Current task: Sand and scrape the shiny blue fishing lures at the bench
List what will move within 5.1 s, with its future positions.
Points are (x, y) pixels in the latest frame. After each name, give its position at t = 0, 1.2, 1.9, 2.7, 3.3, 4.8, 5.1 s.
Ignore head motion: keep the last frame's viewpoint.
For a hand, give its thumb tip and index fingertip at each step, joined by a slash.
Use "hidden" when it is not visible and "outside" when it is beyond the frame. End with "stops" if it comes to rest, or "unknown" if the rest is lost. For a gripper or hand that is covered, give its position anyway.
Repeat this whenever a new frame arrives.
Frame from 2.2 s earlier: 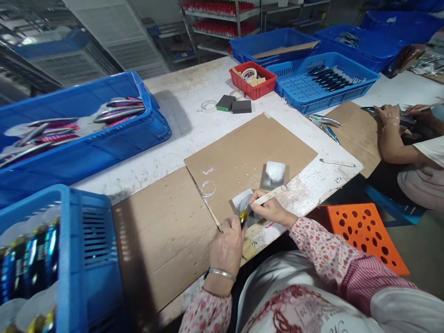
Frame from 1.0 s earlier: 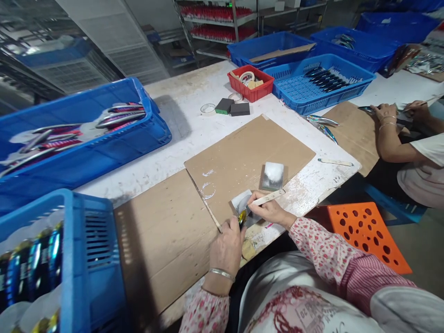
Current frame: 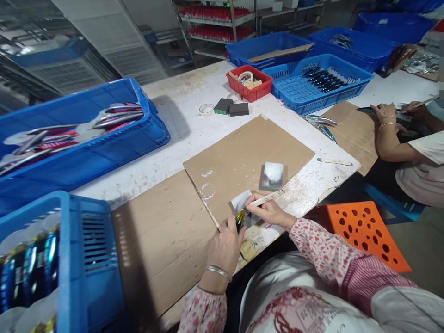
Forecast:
flat cream-handled scraper knife: (265, 199) (307, 190) (265, 197) (263, 195) stops
right hand: (247, 207)/(248, 207) (293, 179)/(290, 177) (247, 204)/(249, 207) stops

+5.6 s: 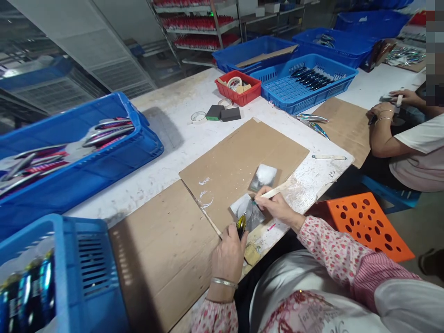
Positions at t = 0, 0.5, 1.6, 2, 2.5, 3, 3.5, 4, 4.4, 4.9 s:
shiny blue and gold fishing lure: (241, 228) (233, 233) (245, 229) stops
flat cream-handled scraper knife: (271, 193) (293, 181) (288, 177) stops
worn grey and white sanding sponge: (264, 179) (264, 179) (252, 204) (250, 199) (251, 214) (251, 207) (251, 190) (250, 207) (251, 191) (250, 208)
left hand: (243, 231)/(235, 230) (239, 234)/(228, 224) (248, 233)/(242, 226) (247, 231)/(243, 225) (248, 231)/(244, 225) (248, 231)/(244, 225) (247, 231)/(244, 225) (248, 232)/(246, 227) (248, 231)/(244, 225) (248, 231)/(245, 224)
right hand: (257, 197)/(258, 199) (296, 169)/(288, 164) (247, 204)/(245, 197) (250, 203)/(246, 196) (250, 206)/(245, 198) (249, 202)/(247, 193) (251, 195)/(249, 187) (250, 201)/(247, 194) (252, 198)/(249, 190) (251, 204)/(247, 196)

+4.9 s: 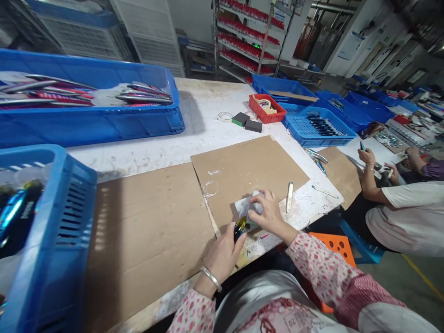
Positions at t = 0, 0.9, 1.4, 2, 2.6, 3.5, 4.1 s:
shiny blue and gold fishing lure: (239, 230) (237, 229) (239, 233) (232, 224) (230, 227) stops
worn grey and white sanding sponge: (256, 209) (261, 195) (269, 191) (245, 194) (250, 195) (246, 194) (233, 195)
left hand: (242, 233)/(238, 226) (241, 232)/(238, 227) (241, 236)/(235, 225) (234, 229)/(229, 224) (227, 232)/(226, 225) (226, 231)/(225, 225) (224, 232)/(221, 226)
right hand: (252, 209)/(250, 200) (253, 205)/(252, 196) (263, 185)/(264, 180) (237, 203)/(239, 193) (238, 204)/(238, 196) (236, 205)/(235, 198) (232, 203)/(232, 195)

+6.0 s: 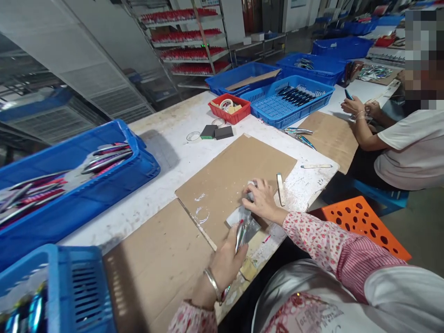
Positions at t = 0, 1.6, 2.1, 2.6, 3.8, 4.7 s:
worn grey and white sanding sponge: (251, 196) (249, 193) (248, 194) (257, 189) (246, 201) (242, 203)
right hand: (244, 201)/(245, 195) (242, 205)/(241, 198) (242, 206)/(241, 199) (248, 187)/(247, 182) (237, 213)/(235, 206) (240, 214)/(238, 206)

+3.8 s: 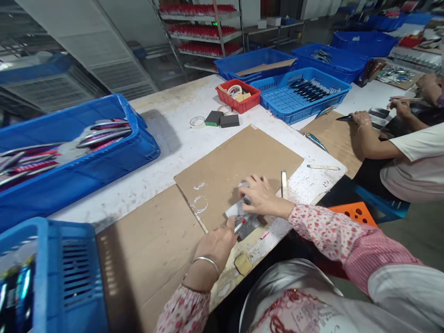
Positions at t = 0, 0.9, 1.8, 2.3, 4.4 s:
worn grey and white sanding sponge: (246, 194) (242, 196) (260, 181) (260, 183) (247, 189)
right hand: (236, 206)/(234, 199) (239, 207)/(238, 199) (251, 184)/(252, 178) (251, 178)/(252, 173) (242, 202)/(241, 195)

